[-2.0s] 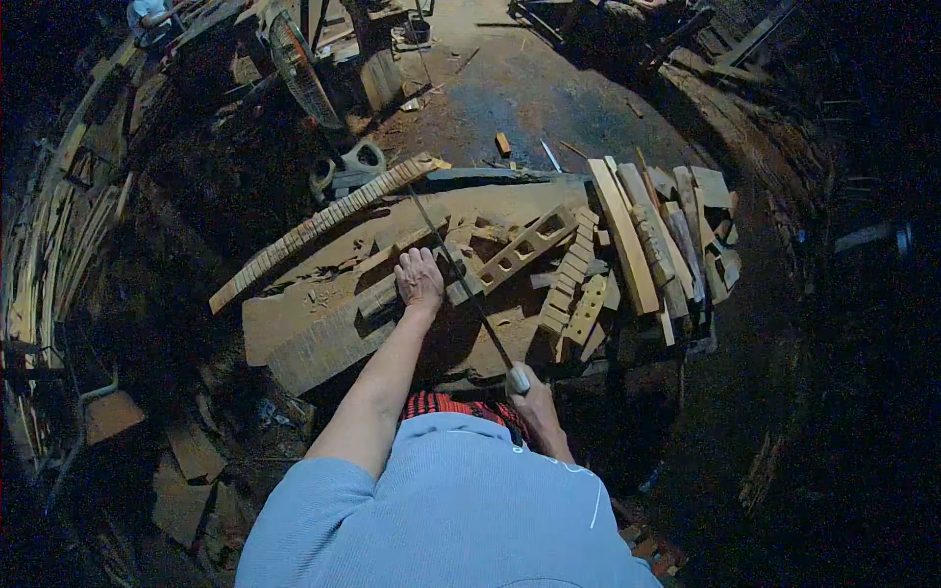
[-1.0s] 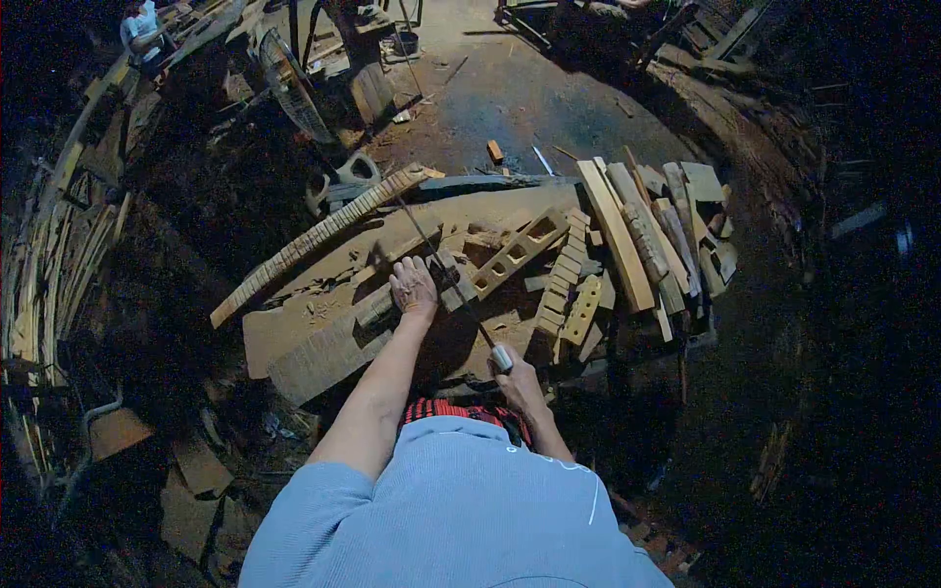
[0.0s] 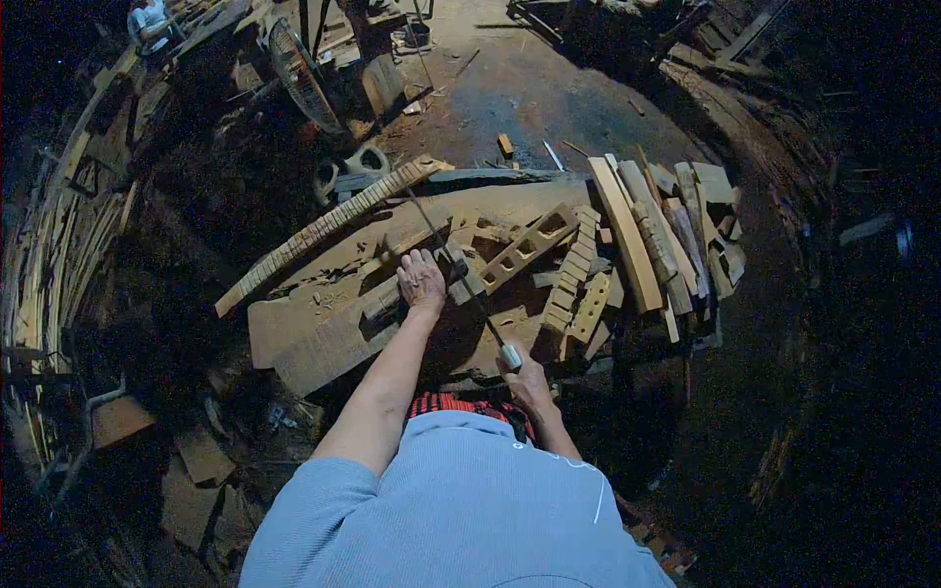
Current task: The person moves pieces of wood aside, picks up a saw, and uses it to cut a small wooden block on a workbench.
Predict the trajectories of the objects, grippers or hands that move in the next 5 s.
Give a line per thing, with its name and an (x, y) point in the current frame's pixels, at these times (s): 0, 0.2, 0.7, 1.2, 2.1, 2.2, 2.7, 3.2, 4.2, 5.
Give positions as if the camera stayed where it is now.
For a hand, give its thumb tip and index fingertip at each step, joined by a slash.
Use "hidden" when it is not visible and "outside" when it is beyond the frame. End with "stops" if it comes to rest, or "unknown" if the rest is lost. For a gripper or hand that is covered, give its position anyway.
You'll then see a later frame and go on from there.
hand saw with pale handle: (460, 272) (473, 296) (456, 264) (475, 299) (471, 292) (477, 303) (455, 265) (474, 298) stops
right hand: (506, 374)/(508, 342) (521, 404)/(522, 374) (505, 360)/(504, 333) (520, 407)/(522, 378) (517, 402)/(519, 372) (521, 411)/(523, 382) (498, 358)/(504, 333) (521, 406)/(524, 379) (525, 414)/(525, 385) (522, 404)/(524, 378)

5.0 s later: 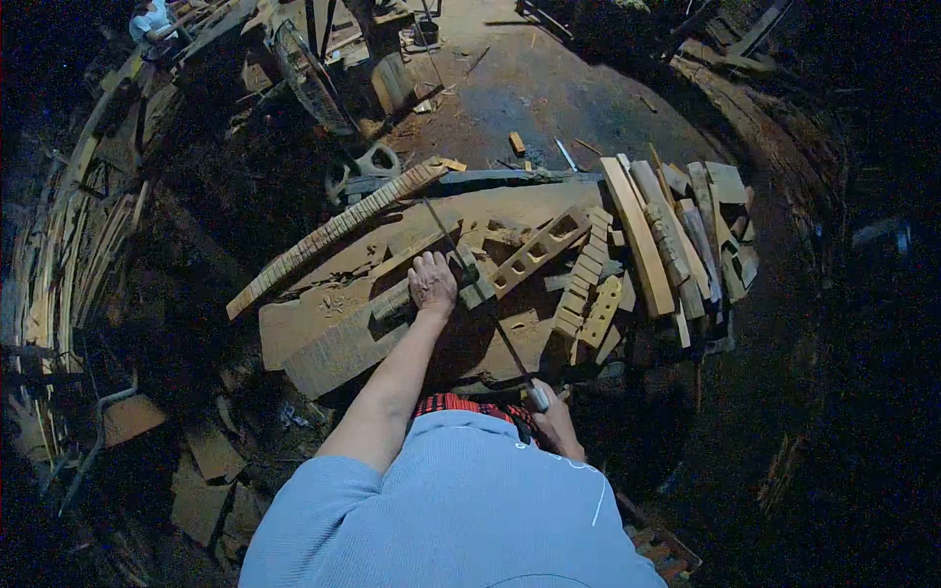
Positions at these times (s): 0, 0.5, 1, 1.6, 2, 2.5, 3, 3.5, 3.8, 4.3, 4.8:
hand saw with pale handle: (485, 301) (463, 264) (488, 312) (460, 264) (462, 266) (456, 277) (468, 289) (488, 313) (456, 263) (490, 316) (455, 269)
small dark wooden block: (423, 294) (423, 294) (424, 293) (424, 292) (398, 293) (418, 296) (424, 299) stops
left hand: (441, 263)/(437, 262) (437, 264)/(432, 263) (441, 263)/(437, 262) (436, 262)/(431, 257) (416, 262)/(408, 263) (421, 274)/(413, 258) (422, 267)/(419, 268) (425, 267)/(422, 267) (424, 270)/(420, 271) (422, 264)/(418, 270) (426, 272)/(416, 270)
right hand: (531, 410)/(534, 383) (510, 361)/(509, 334) (535, 428)/(536, 396) (502, 353)/(504, 329) (508, 360)/(506, 329) (514, 375)/(509, 342) (516, 372)/(516, 346) (543, 401)/(539, 371) (509, 346)/(503, 319) (552, 399)/(548, 370) (511, 346)/(507, 322)

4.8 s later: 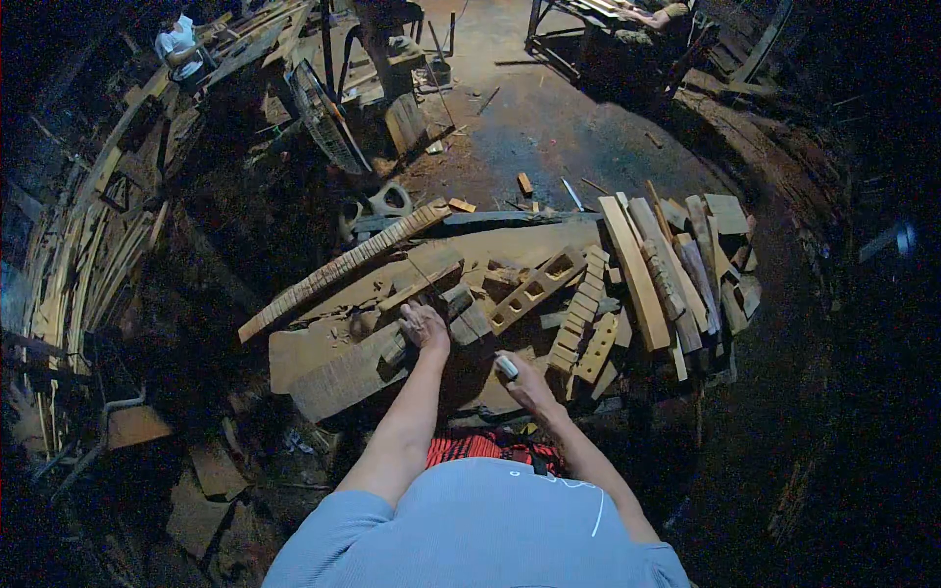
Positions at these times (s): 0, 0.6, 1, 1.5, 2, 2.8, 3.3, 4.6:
hand saw with pale handle: (453, 306) (466, 321) (473, 333) (465, 322) (494, 356) (485, 351) (460, 317) (489, 353)
right hand: (504, 380)/(501, 357) (515, 392)/(511, 367) (527, 404)/(525, 378) (512, 391)/(505, 362) (548, 430)/(546, 406) (547, 437)/(545, 409) (503, 381)/(500, 352) (559, 441)/(553, 410)

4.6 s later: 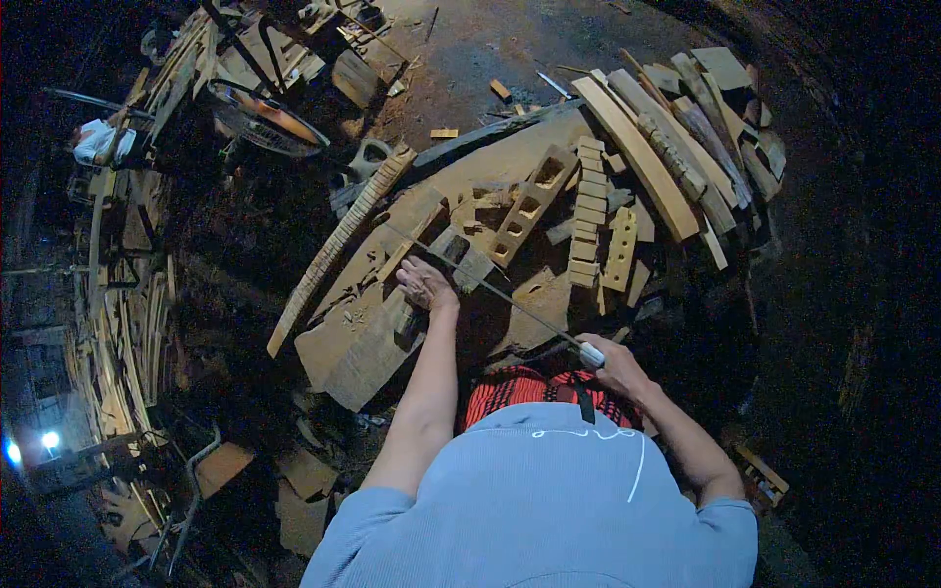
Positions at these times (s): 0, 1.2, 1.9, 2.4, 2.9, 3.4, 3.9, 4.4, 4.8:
hand saw with pale handle: (497, 293) (457, 268) (507, 298) (421, 243) (438, 254) (447, 259) (498, 291) (453, 262) (487, 280)
right hand: (597, 370)/(582, 337) (534, 332)/(523, 308) (600, 370)/(588, 343) (494, 296)/(491, 273) (506, 311)/(500, 286) (522, 320)/(514, 300) (588, 363)/(583, 338) (527, 317)/(522, 301) (567, 345)/(559, 319)

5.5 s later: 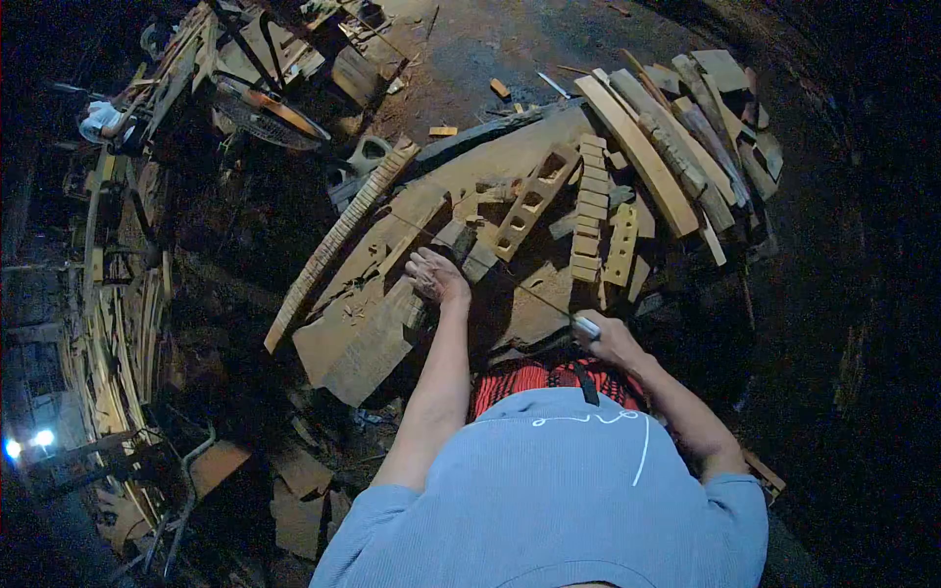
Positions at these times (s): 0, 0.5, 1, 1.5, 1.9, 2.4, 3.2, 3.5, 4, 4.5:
hand saw with pale handle: (498, 273) (427, 237) (486, 248) (479, 279) (503, 286) (460, 263) (461, 255) (485, 279) (450, 255) (469, 261)
left hand: (428, 257)/(424, 255) (427, 260)/(421, 257) (406, 268)/(399, 263) (423, 268)/(417, 265) (430, 265)/(428, 264) (425, 272)/(421, 270) (427, 264)/(425, 265) (432, 264)/(427, 265) (429, 269)/(419, 261) (437, 269)/(426, 261)
right hand: (586, 342)/(579, 319) (500, 287)/(492, 262) (548, 304)/(543, 275) (556, 333)/(547, 306) (588, 350)/(572, 319) (531, 317)/(514, 289) (544, 312)/(527, 288) (579, 354)/(564, 320) (522, 307)/(506, 279) (536, 317)/(531, 294)

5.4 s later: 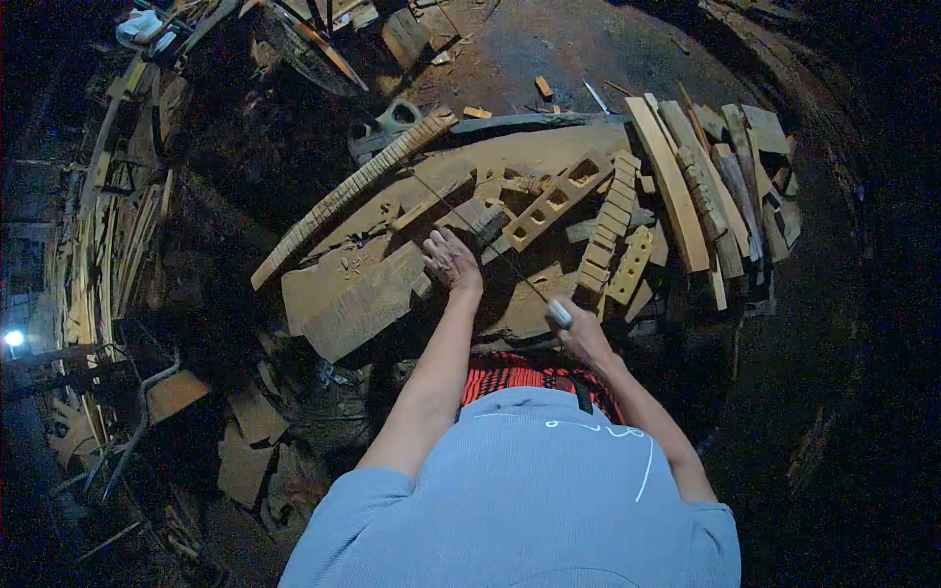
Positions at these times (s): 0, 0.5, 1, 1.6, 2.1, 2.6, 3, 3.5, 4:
hand saw with pale handle: (493, 248) (471, 231) (459, 215) (470, 224) (487, 243) (459, 210) (492, 246) (496, 243) (477, 228)
right hand: (557, 327)/(551, 300) (526, 298)/(526, 271) (517, 291)/(513, 258) (527, 294)/(521, 264) (552, 326)/(547, 292) (520, 279)/(511, 248) (564, 329)/(556, 298) (563, 319)/(559, 294) (542, 301)/(534, 275)

